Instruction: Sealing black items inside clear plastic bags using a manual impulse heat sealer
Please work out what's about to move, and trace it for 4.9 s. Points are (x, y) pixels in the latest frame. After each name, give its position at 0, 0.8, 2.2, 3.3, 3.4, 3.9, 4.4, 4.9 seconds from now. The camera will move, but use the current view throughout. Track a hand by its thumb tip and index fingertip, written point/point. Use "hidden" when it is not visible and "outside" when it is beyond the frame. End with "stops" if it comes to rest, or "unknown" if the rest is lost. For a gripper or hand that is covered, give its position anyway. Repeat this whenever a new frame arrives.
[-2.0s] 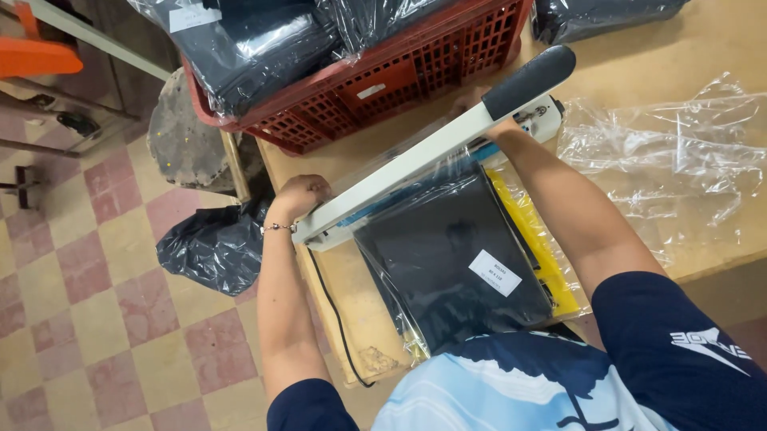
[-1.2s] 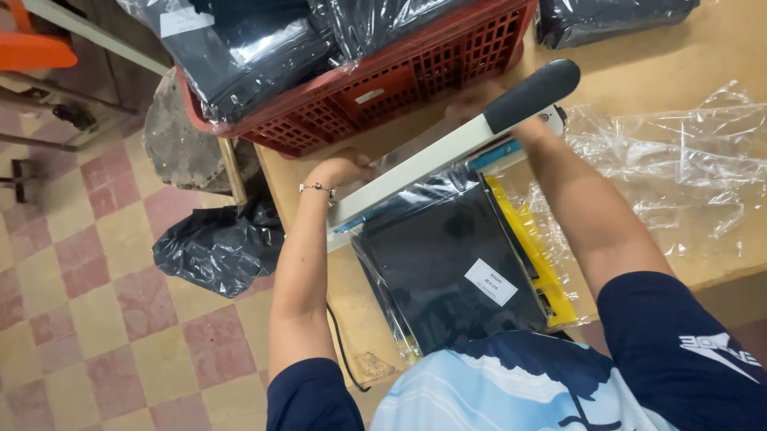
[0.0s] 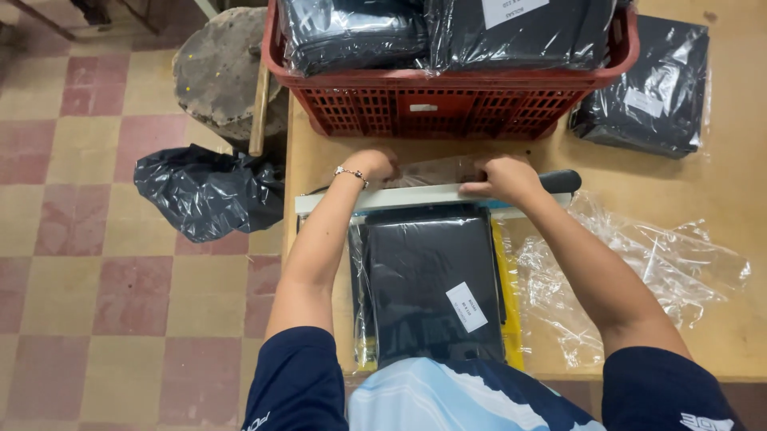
black items in labeled clear bag: (431, 283) (433, 283) (431, 286) (434, 289) (434, 288) (440, 287) (440, 287) (455, 327)
left hand: (394, 176)/(399, 169) (407, 289)/(373, 280) (402, 276)/(387, 269) (397, 277)/(386, 271) (397, 277)/(386, 271) (403, 278)/(394, 271) (404, 275)/(395, 268) (435, 335)/(420, 308)

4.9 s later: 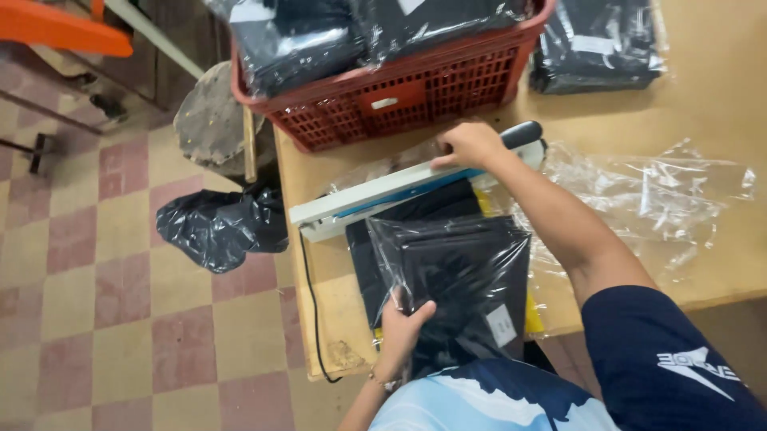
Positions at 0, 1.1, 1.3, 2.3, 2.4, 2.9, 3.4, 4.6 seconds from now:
black items in labeled clear bag: (458, 293) (741, 56) (729, 8) (728, 24) stops
black items in labeled clear bag: hidden outside outside outside outside (730, 304) (444, 299) (446, 277)
left hand: (436, 301)/(419, 280) (730, 5)/(695, 20) outside (747, 132)/(747, 121) (747, 155)/(748, 145) (669, 293)/(655, 237) (414, 347)/(400, 330) (393, 264)/(381, 256)
right hand: (430, 164)/(452, 152) outside outside outside outside outside (496, 196)/(505, 200) (498, 193)/(504, 178)

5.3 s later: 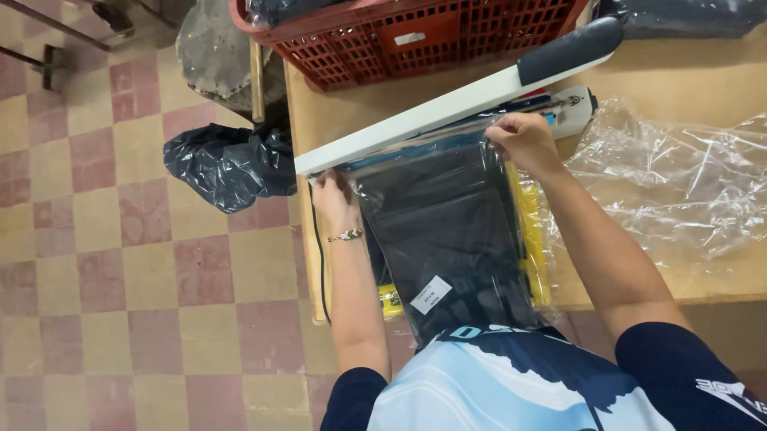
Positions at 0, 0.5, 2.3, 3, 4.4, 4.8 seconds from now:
black items in labeled clear bag: (449, 245) (448, 236) (436, 232) (438, 234) (435, 225) (435, 226)
white impulse heat sealer with lever: (446, 129) (446, 129) (446, 129) (445, 144) stops
left hand: (332, 170)/(334, 172) (353, 177)/(352, 177) (394, 127)/(391, 126) (397, 120)/(392, 124) (403, 221)/(387, 211) (401, 221)/(387, 212)
right hand: (491, 133)/(490, 138) (495, 119)/(497, 130) (506, 59)/(496, 69) (444, 118)/(476, 107) (450, 124)/(475, 114) (453, 128)/(478, 118)

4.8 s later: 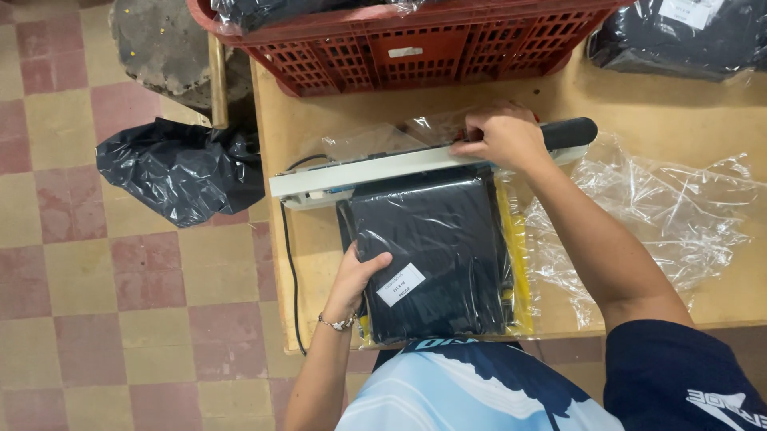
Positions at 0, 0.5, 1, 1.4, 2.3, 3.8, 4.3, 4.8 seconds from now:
black items in labeled clear bag: (429, 257) (429, 259) (432, 259) (436, 259) (442, 273) outside outside outside
white impulse heat sealer with lever: (431, 165) (432, 166) (433, 168) (431, 170) (430, 173) (453, 168) stops
left hand: (396, 256)/(378, 242) (395, 258)/(380, 242) (394, 259)/(380, 243) (398, 258)/(386, 240) (406, 281)/(393, 264) outside (592, 303)/(614, 237) (614, 243)/(607, 241)
right hand: (454, 158)/(480, 147) (452, 154)/(478, 144) (451, 156)/(477, 145) (451, 156)/(474, 147) (450, 155)/(475, 143) outside (649, 235)/(698, 196) (649, 262)/(687, 226)

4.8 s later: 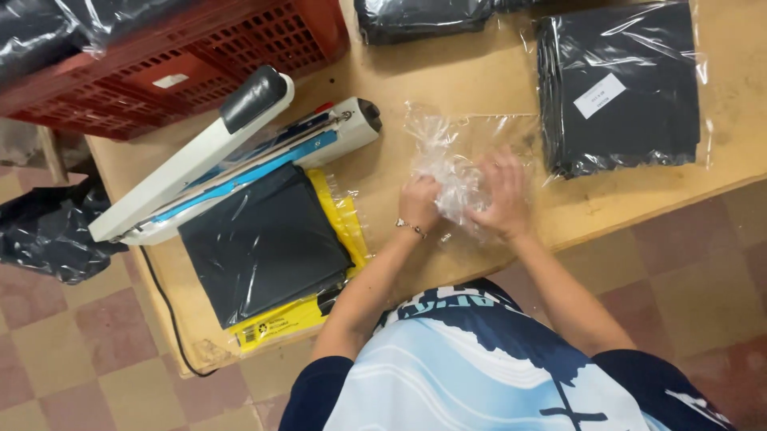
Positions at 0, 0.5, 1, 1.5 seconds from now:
bunch of clear plastic scraps: (458, 186) (438, 178) (417, 218) (398, 220)
left hand: (445, 196)/(438, 196) (435, 226)/(446, 163) (408, 219)/(399, 218) (412, 238)/(401, 236)
right hand: (458, 206)/(471, 166) (437, 180)/(440, 177) (312, 158)/(312, 117) (371, 232)/(380, 228)

